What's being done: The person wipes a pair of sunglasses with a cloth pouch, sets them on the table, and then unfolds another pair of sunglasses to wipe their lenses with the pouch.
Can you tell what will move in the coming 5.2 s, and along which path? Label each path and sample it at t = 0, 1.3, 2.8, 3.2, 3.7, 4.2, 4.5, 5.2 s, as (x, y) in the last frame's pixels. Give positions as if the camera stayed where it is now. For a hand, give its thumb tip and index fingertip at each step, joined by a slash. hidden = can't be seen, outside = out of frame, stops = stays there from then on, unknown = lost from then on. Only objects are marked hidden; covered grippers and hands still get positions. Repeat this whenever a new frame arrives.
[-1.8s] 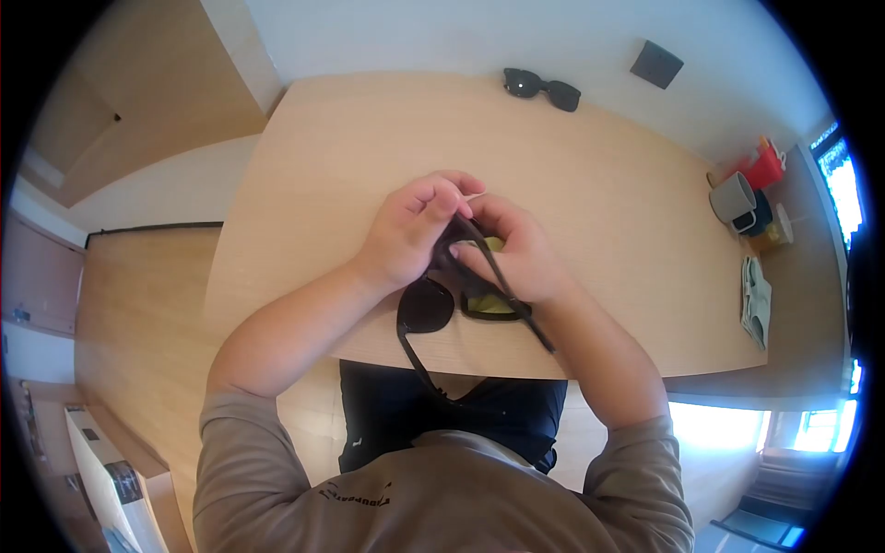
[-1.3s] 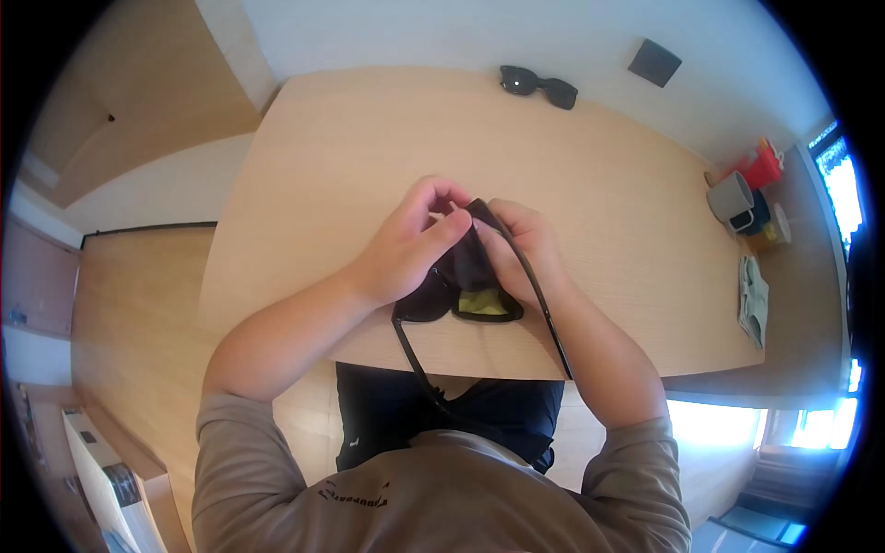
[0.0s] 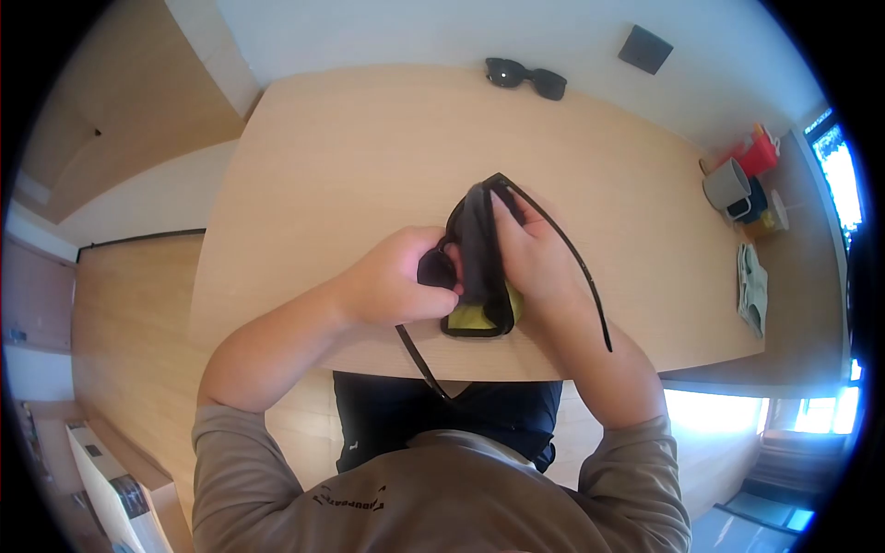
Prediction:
black sunglasses: (447, 242) (440, 236) (444, 237) (439, 238) (437, 234) (435, 236) (439, 238) (446, 223)
left hand: (450, 299)/(464, 280) (430, 294)/(452, 275) (434, 293)/(452, 278) (428, 297)/(453, 279) (423, 292)/(448, 277) (428, 289)/(451, 273) (430, 289)/(453, 276) (428, 276)/(450, 225)
right hand: (467, 212)/(476, 206) (489, 192)/(492, 206) (461, 218)/(475, 195) (476, 210)/(477, 185) (474, 202)/(469, 198) (476, 199)/(475, 194) (464, 214)/(476, 182) (441, 228)/(477, 181)

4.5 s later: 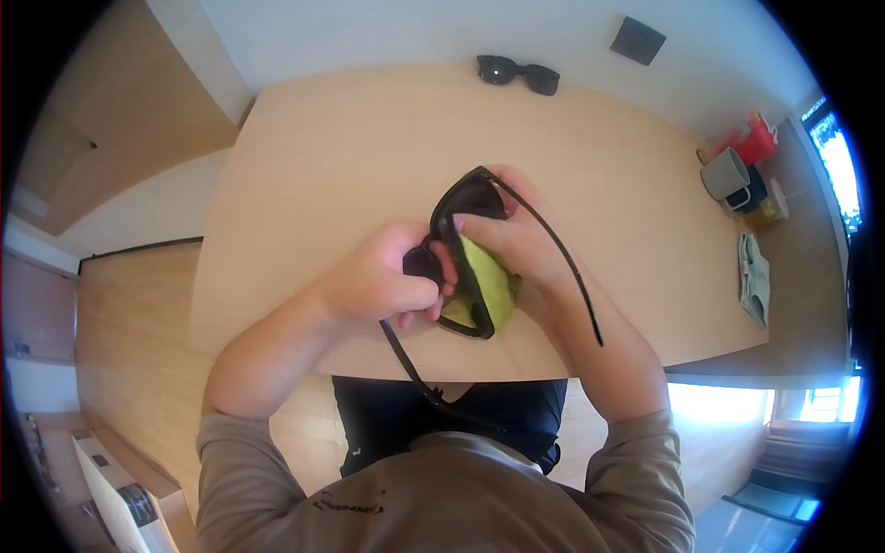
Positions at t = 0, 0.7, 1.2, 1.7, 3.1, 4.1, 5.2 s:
black sunglasses: (433, 239) (439, 224) (436, 234) (427, 214) (404, 209) (424, 193) (438, 203)
gray and yellow-green cloth pouch: (478, 276) (460, 275) (464, 284) (444, 279) (431, 284) (440, 278) (453, 284)
left hand: (425, 291)/(447, 277) (423, 279)/(444, 226) (430, 234)/(433, 227) (336, 188)/(440, 212) (324, 178)/(427, 201) (371, 156)/(426, 196) (391, 167)/(456, 198)
right hand: (457, 214)/(469, 181) (434, 229)/(469, 181) (438, 244)/(464, 184) (421, 271)/(452, 200) (411, 252)/(424, 212) (426, 232)/(431, 185) (435, 256)/(452, 201)

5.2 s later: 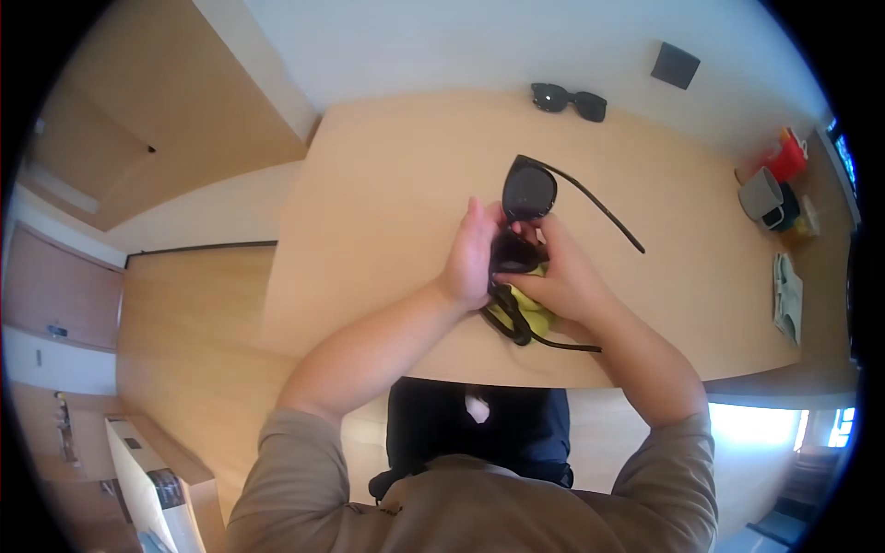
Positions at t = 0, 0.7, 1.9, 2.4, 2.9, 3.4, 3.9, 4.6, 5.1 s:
black sunglasses: (507, 227) (502, 225) (474, 204) (445, 193) (454, 196) (478, 184) (476, 175) (478, 176) (471, 171)
gray and yellow-green cloth pouch: (517, 299) (517, 296) (531, 285) (528, 244) (491, 262) (517, 264) (534, 248) (521, 259) (570, 229)
left hand: (469, 194)/(523, 223) (455, 192)/(516, 222) (431, 175)/(483, 205) (412, 172)/(456, 191) (421, 174)/(461, 193) (503, 212)/(484, 184) (502, 209)/(485, 179) (516, 220)/(487, 178) (501, 214)/(479, 172)
right hand: (503, 273)/(518, 225) (503, 260)/(512, 226) (534, 227)/(540, 225) (558, 204)/(539, 198) (499, 285)/(492, 255) (534, 245)/(538, 209) (562, 222)/(564, 184) (541, 236)/(544, 194) (629, 176)/(628, 163)

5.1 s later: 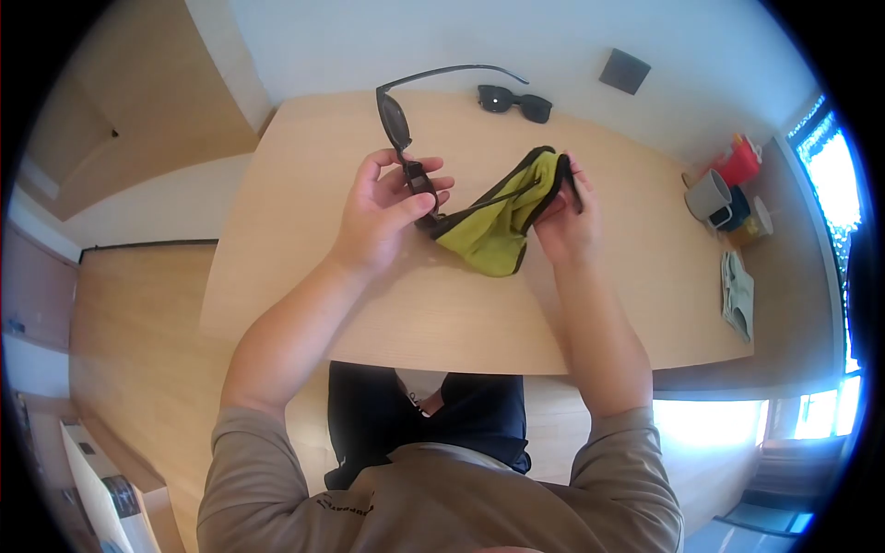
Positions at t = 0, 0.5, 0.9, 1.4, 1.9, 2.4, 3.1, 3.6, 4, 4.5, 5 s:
black sunglasses: (402, 156) (406, 158) (406, 161) (402, 160) (401, 159) (404, 161) (389, 153) (403, 156) (448, 184) (444, 178) (438, 173)
gray and yellow-green cloth pouch: (501, 216) (474, 221) (466, 226) (512, 210) (482, 223) (470, 220) (566, 203) (559, 190) stops
left hand: (429, 197)/(411, 159) (437, 199)/(414, 157) (440, 204)/(417, 157) (436, 206)/(413, 161) (436, 204)/(411, 158) (437, 206)/(414, 158) (422, 190)/(404, 152) (426, 195)/(410, 153) (448, 232)/(450, 187) (420, 195)/(452, 177) (415, 179)/(440, 176)
right hand: (562, 165)/(562, 154) (503, 192)/(513, 174) (501, 192)/(509, 173) (567, 156)/(563, 155) (515, 195)/(530, 173) (496, 202)/(507, 179) (616, 158)/(630, 159) (493, 219)/(503, 158) (471, 261)/(473, 169) (555, 182)/(588, 120) (462, 241)/(454, 213)

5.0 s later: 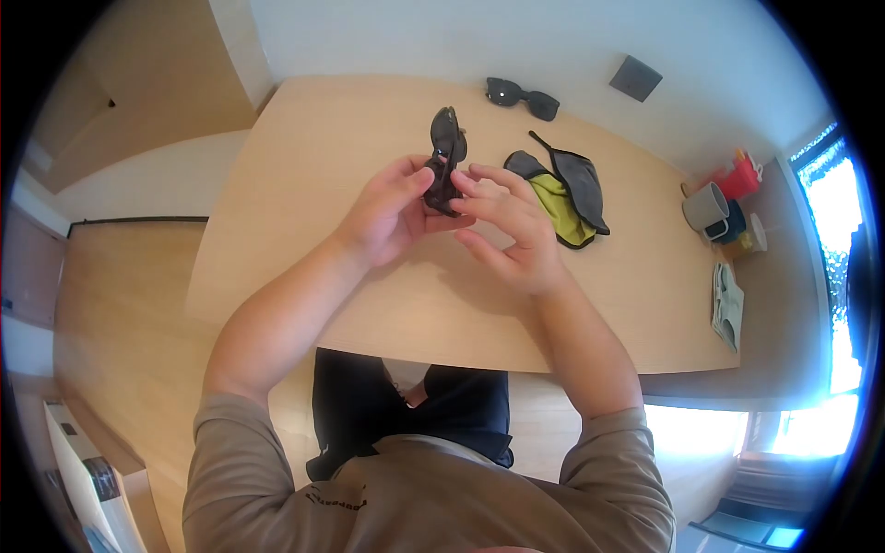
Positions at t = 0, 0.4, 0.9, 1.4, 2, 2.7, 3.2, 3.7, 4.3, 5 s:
black sunglasses: (444, 162) (447, 165) (449, 153) (454, 168) (447, 166) (417, 81) stops
black sunglasses: (523, 97) (523, 97) (523, 97) (523, 97) (523, 97) (523, 97) (523, 97) (524, 96) (524, 80) (445, 156)
left hand: (423, 165)/(447, 164) (435, 175)/(445, 170) (468, 226)/(445, 162) (477, 271)/(473, 231) (468, 303)/(482, 268) (468, 296)/(479, 264) (468, 303)/(475, 272) (467, 302)/(475, 270) (461, 280)/(461, 258) (449, 214)/(452, 164)
right hand: (466, 232)/(460, 204) (466, 225)/(476, 203) (499, 183)/(515, 162) (499, 181)/(502, 166) (461, 200)/(459, 175) (399, 109)/(423, 85) (432, 90)/(446, 71) (534, 112)/(534, 89) (513, 91)/(527, 83) (458, 183)/(464, 140)

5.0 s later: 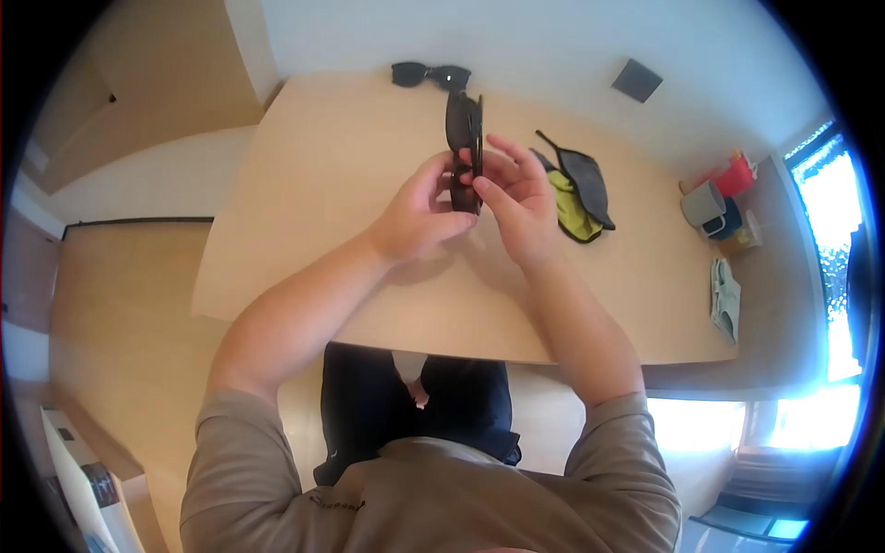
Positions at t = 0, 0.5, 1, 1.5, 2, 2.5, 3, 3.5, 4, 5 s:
black sunglasses: (465, 155) (459, 170) (471, 192) (463, 188) (444, 195) (438, 185) (435, 187) (473, 183) (485, 171) (501, 167)
left hand: (471, 212)/(472, 163) (460, 187)/(473, 177) (474, 205)/(479, 201) (456, 188)/(451, 184) (413, 140)/(406, 134) (379, 118)/(387, 117) (376, 119)/(386, 122) (426, 165)/(422, 158) (436, 170)/(430, 160) (419, 145)/(421, 153)
right hand: (480, 182)/(486, 140) (529, 157)/(524, 154) (527, 159)/(517, 170) (530, 161)/(506, 157) (500, 175)/(488, 176) (501, 174)/(487, 173) (498, 182)/(494, 174) (523, 163)/(527, 163) (540, 160)/(545, 160) (588, 162)/(572, 156)

